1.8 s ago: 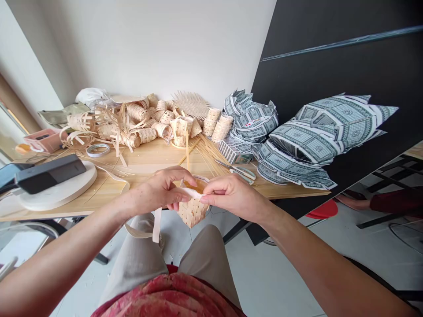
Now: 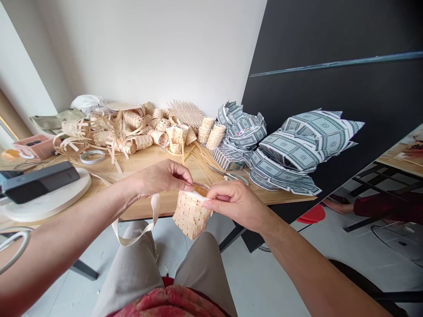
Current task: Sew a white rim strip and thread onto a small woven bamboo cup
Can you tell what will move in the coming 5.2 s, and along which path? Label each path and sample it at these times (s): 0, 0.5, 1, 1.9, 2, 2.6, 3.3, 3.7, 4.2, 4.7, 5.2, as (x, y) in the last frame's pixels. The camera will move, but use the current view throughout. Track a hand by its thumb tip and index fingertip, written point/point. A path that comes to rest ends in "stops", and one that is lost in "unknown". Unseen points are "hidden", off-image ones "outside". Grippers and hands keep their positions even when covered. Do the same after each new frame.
small woven bamboo cup: (192, 212) (182, 184) (175, 182) (178, 178) (178, 178) (179, 178) (178, 178) (179, 179) (180, 181) (186, 172) (185, 177)
white rim strip: (152, 222) (146, 208) (148, 207) (157, 203) (157, 202) (158, 203) (159, 202) (158, 207) (158, 209) (142, 222) (126, 193)
needle with dark thread: hidden (191, 203) (182, 202) (182, 197) (182, 197) (182, 198) (182, 198) (182, 200) (192, 189) (206, 179) (193, 192)
left hand: (196, 191)/(191, 190) (178, 177)/(179, 178) (169, 174)/(170, 179) (165, 180)/(171, 182) (166, 180)/(171, 183) (174, 184)/(178, 187) (179, 181)/(178, 188) (177, 182)/(178, 185) (176, 183)/(175, 186) (173, 196)/(180, 195) (174, 201)/(180, 199)
right hand: (202, 202)/(214, 211) (189, 185)/(194, 195) (181, 182)/(184, 191) (181, 182)/(180, 188) (182, 182)/(182, 191) (183, 184)/(187, 192) (182, 184)/(184, 191) (184, 185)/(183, 190) (197, 179)/(192, 174) (218, 179)/(209, 191) (202, 186)/(198, 197)

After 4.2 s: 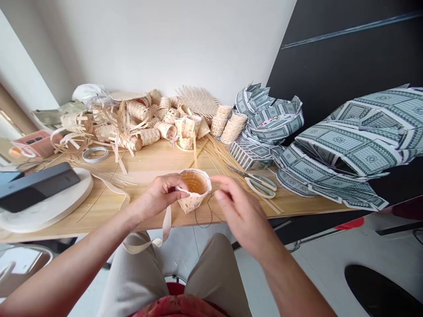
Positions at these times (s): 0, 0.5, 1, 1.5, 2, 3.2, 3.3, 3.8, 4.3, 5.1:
small woven bamboo cup: (194, 190) (203, 184) (203, 194) (202, 196) (212, 212) (200, 186) (200, 186) (197, 187) (178, 178) (171, 174)
white rim strip: (166, 227) (144, 260) (120, 222) (119, 218) (166, 257) (168, 238) (167, 240) (143, 262) (164, 237) (116, 230)
needle with dark thread: (210, 203) (238, 203) (216, 218) (211, 218) (217, 218) (192, 213) (191, 211) (188, 225) (195, 219) (209, 256)
left hand: (188, 192)/(187, 196) (186, 218)/(195, 215) (188, 231)/(197, 225) (186, 222)/(196, 222) (209, 218)/(215, 227) (196, 200)/(206, 196) (196, 200)/(206, 201) (192, 204)/(206, 204) (173, 196)/(184, 193) (171, 193)/(178, 188)
right hand: (217, 191)/(209, 182) (263, 206)/(242, 220) (232, 213)/(222, 223) (225, 211)/(219, 223) (221, 210)/(222, 222) (202, 213)/(202, 220) (200, 210)/(201, 219) (180, 245)/(172, 257) (200, 234)/(186, 241) (234, 269)/(227, 278)

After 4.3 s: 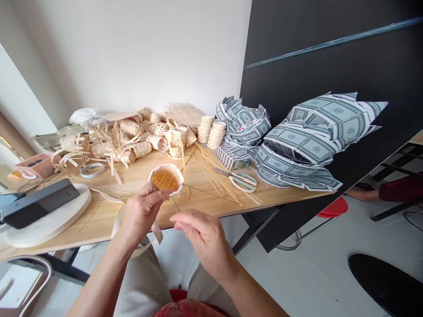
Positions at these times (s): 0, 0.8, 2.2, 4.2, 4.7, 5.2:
small woven bamboo cup: (166, 180) (159, 178) (168, 196) (128, 177) (175, 190) (177, 187)
white rim strip: (156, 232) (115, 228) (152, 235) (125, 256) (158, 235) (161, 236)
needle with dark thread: (177, 210) (197, 245) (183, 208) hidden (179, 213) (177, 205)
left hand: (162, 196)/(172, 193) (160, 194)/(167, 189) (157, 204)/(157, 205) (132, 186)/(134, 184) (165, 196)/(164, 194) (171, 198)/(170, 195)
right hand: (182, 220)/(171, 227) (216, 251)/(213, 262) (186, 201)/(188, 208) unknown

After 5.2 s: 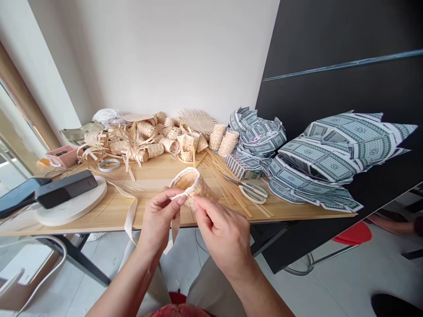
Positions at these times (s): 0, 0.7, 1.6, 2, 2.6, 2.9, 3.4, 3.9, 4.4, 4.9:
small woven bamboo cup: (192, 187) (182, 183) (186, 188) (190, 189) (198, 198) (195, 211) (189, 220) (193, 224) (200, 205) (199, 199)
white rim strip: (174, 229) (132, 218) (130, 223) (130, 220) (162, 247) (163, 243) (161, 240) (162, 246) (132, 217) (135, 215)
needle with dark thread: (192, 203) (192, 200) (197, 211) (196, 204) (232, 183) (280, 174) (313, 181) (346, 188) (209, 222) (205, 221)
left hand: (186, 196)/(185, 193) (186, 199)/(189, 196) (184, 209)/(194, 206) (188, 213)/(199, 210) (195, 212)/(203, 215) (194, 214)/(199, 214) (188, 219)/(192, 216) (193, 222)/(191, 218) (182, 223)/(192, 231) (185, 228)/(191, 230)
right hand: (202, 201)/(192, 204) (204, 202)/(194, 208) (201, 208)/(196, 217) (203, 202)/(202, 211) (235, 169)/(236, 178) (309, 154)/(307, 156) unknown

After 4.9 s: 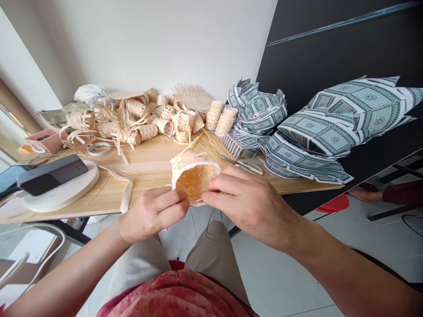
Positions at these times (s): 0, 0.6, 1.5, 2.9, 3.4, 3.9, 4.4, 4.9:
small woven bamboo cup: (194, 178) (200, 193) (200, 208) (164, 152) (145, 148) (168, 159) (191, 164) (188, 162)
white rim strip: (126, 197) (162, 228) (163, 231) (155, 216) (147, 213) (154, 206) (171, 211) (172, 209)
needle with dark thread: (201, 199) (202, 206) (203, 197) (220, 208) (227, 218) (234, 228) (188, 177) (187, 175)
left hand: (180, 207)/(186, 209) (194, 207)/(201, 211) (198, 202)/(195, 200) (162, 170)/(172, 166) (149, 167)/(157, 161) (160, 165)/(158, 168) (181, 173)/(178, 174) (182, 175)/(180, 177)
right hand: (213, 191)/(207, 204) (205, 193)/(210, 208) (206, 190)/(205, 198) (244, 208)/(236, 210) unknown

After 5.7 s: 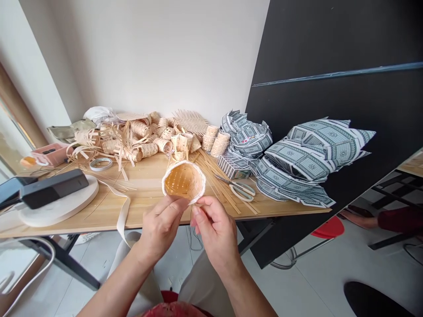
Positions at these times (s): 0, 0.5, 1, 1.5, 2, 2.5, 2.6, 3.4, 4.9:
small woven bamboo cup: (184, 183) (181, 182) (194, 196) (191, 210) (192, 222) (195, 227) (196, 228) (203, 247) (198, 241)
white rim strip: (123, 218) (122, 219) (122, 218) (160, 248) (158, 251) (159, 252) (160, 252) (166, 233) (153, 231)
needle with dark thread: (193, 208) (190, 218) (214, 193) (271, 178) (343, 214) (221, 215) (214, 217) hidden hidden
left hand: (182, 204)/(189, 204) (177, 206)/(186, 203) (183, 216)/(192, 217) (190, 216)/(189, 216) (191, 221)/(187, 219) (201, 222)/(192, 211) (202, 222)/(193, 211) (194, 217)/(181, 209) (196, 211)/(195, 212)
right hand: (197, 207)/(194, 211) (203, 204)/(197, 204) (219, 186)/(218, 194) (292, 165)/(296, 164) (351, 213)/(367, 200) (222, 213)/(224, 209) (215, 217)/(219, 216) (207, 223)/(214, 226) (205, 221)/(212, 228)

